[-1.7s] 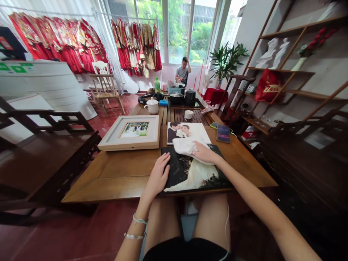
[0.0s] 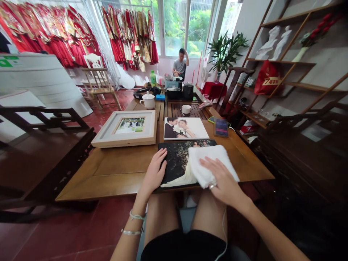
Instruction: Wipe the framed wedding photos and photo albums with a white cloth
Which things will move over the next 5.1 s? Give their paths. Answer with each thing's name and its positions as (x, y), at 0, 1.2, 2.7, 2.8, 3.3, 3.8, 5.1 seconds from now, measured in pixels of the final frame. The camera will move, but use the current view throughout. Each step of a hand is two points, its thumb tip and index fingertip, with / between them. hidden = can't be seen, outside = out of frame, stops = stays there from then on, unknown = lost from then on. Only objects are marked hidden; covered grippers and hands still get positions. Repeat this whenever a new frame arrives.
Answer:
white cloth: (211, 165) (213, 151) (173, 140) (178, 139) (185, 177) (189, 153) (200, 151)
right hand: (214, 184)/(201, 164) (206, 160)/(200, 146) (172, 147)/(169, 144) (176, 145)/(174, 142) (173, 197)/(170, 177) (178, 165)/(176, 156) (199, 162)/(189, 150)

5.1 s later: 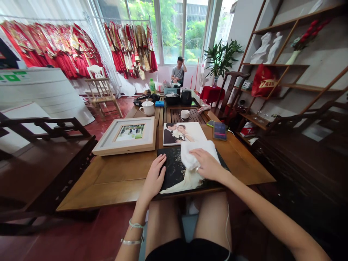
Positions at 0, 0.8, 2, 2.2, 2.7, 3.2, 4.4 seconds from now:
white cloth: (198, 155) (199, 162) (211, 151) (211, 178) (204, 149) (227, 181) hidden
right hand: (199, 167)/(189, 155) (208, 179)/(192, 164) (219, 167)/(203, 152) (226, 203)/(200, 180) (204, 161)/(194, 147) (233, 206)/(214, 178) unknown

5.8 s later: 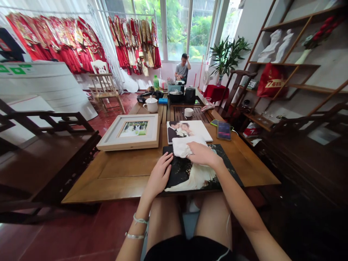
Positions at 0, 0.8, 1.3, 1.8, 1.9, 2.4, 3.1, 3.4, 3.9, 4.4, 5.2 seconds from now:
white cloth: hidden (196, 165) (213, 162) (220, 170) (225, 161) (176, 164) (237, 155) (247, 161) (247, 161) (247, 161) (236, 170)
dark bridal photo board with white back and stand: (199, 168) (200, 168) (199, 168) (198, 168) (198, 168) (198, 168) (198, 169) (186, 174) (215, 146) (176, 166) (187, 176)
left hand: (171, 165)/(176, 157) (171, 165)/(176, 157) (171, 164)/(176, 156) (172, 164)/(176, 157) (171, 163)/(175, 156) (160, 160)/(162, 153) (166, 166)/(159, 156) (154, 169)/(145, 157) (154, 166)/(138, 154) (147, 176)/(145, 173) (162, 172)/(160, 169)

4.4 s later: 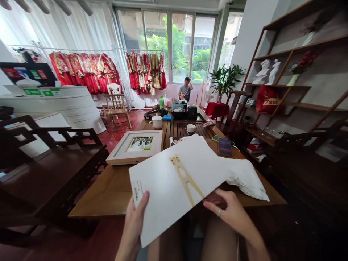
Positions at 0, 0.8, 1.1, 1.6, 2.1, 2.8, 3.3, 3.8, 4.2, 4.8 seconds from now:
white cloth: (246, 178) (237, 187) (234, 190) (229, 190) (228, 190) (228, 187) (227, 187) (226, 171) (215, 170) (216, 180)
dark bridal photo board with white back and stand: (178, 181) (189, 192) (188, 186) (189, 186) (190, 184) (191, 183) (190, 184) (193, 184) stops
left hand: (152, 191)/(149, 188) (166, 187)/(163, 185) (171, 182)/(162, 178) (172, 185)/(163, 184) (171, 186)/(165, 188) (174, 191)/(175, 177) (179, 187)/(178, 172) (176, 184)/(175, 171) stops

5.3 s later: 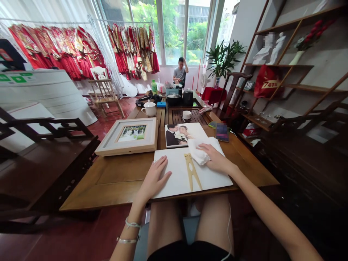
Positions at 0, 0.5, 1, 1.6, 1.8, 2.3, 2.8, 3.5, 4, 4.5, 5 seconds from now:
white cloth: (204, 151) (209, 176) (187, 171) (182, 184) (184, 188) (172, 154) (199, 151) (189, 177) (204, 157) (205, 157) (215, 177)
left hand: (170, 172)/(170, 159) (171, 172)/(170, 159) (166, 168)/(170, 159) stops
right hand: (209, 162)/(197, 149) (214, 197)/(196, 175) (190, 193)/(174, 173) (170, 204)/(166, 182) (175, 212)/(168, 192) (169, 153)/(167, 155) (198, 152)/(193, 149) (192, 200)/(174, 182) (210, 173)/(196, 157) (214, 171)/(198, 158) (223, 190)/(206, 182)

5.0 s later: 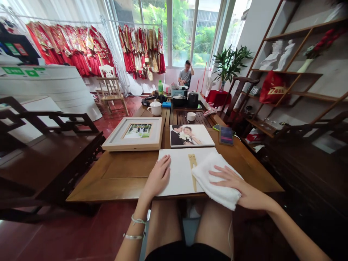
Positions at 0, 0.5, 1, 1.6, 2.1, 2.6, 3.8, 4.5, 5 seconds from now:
white cloth: (219, 179) (210, 151) (205, 151) (218, 153) (223, 176) (209, 171) (194, 163) (188, 158) (178, 152)
right hand: (227, 193)/(210, 183) (213, 163)/(204, 150) (204, 160)/(195, 150) (218, 164)/(209, 152) (232, 195)/(213, 175) (203, 185)/(194, 165) (184, 177)/(180, 158) (186, 165)/(178, 160) (177, 155)/(176, 157)

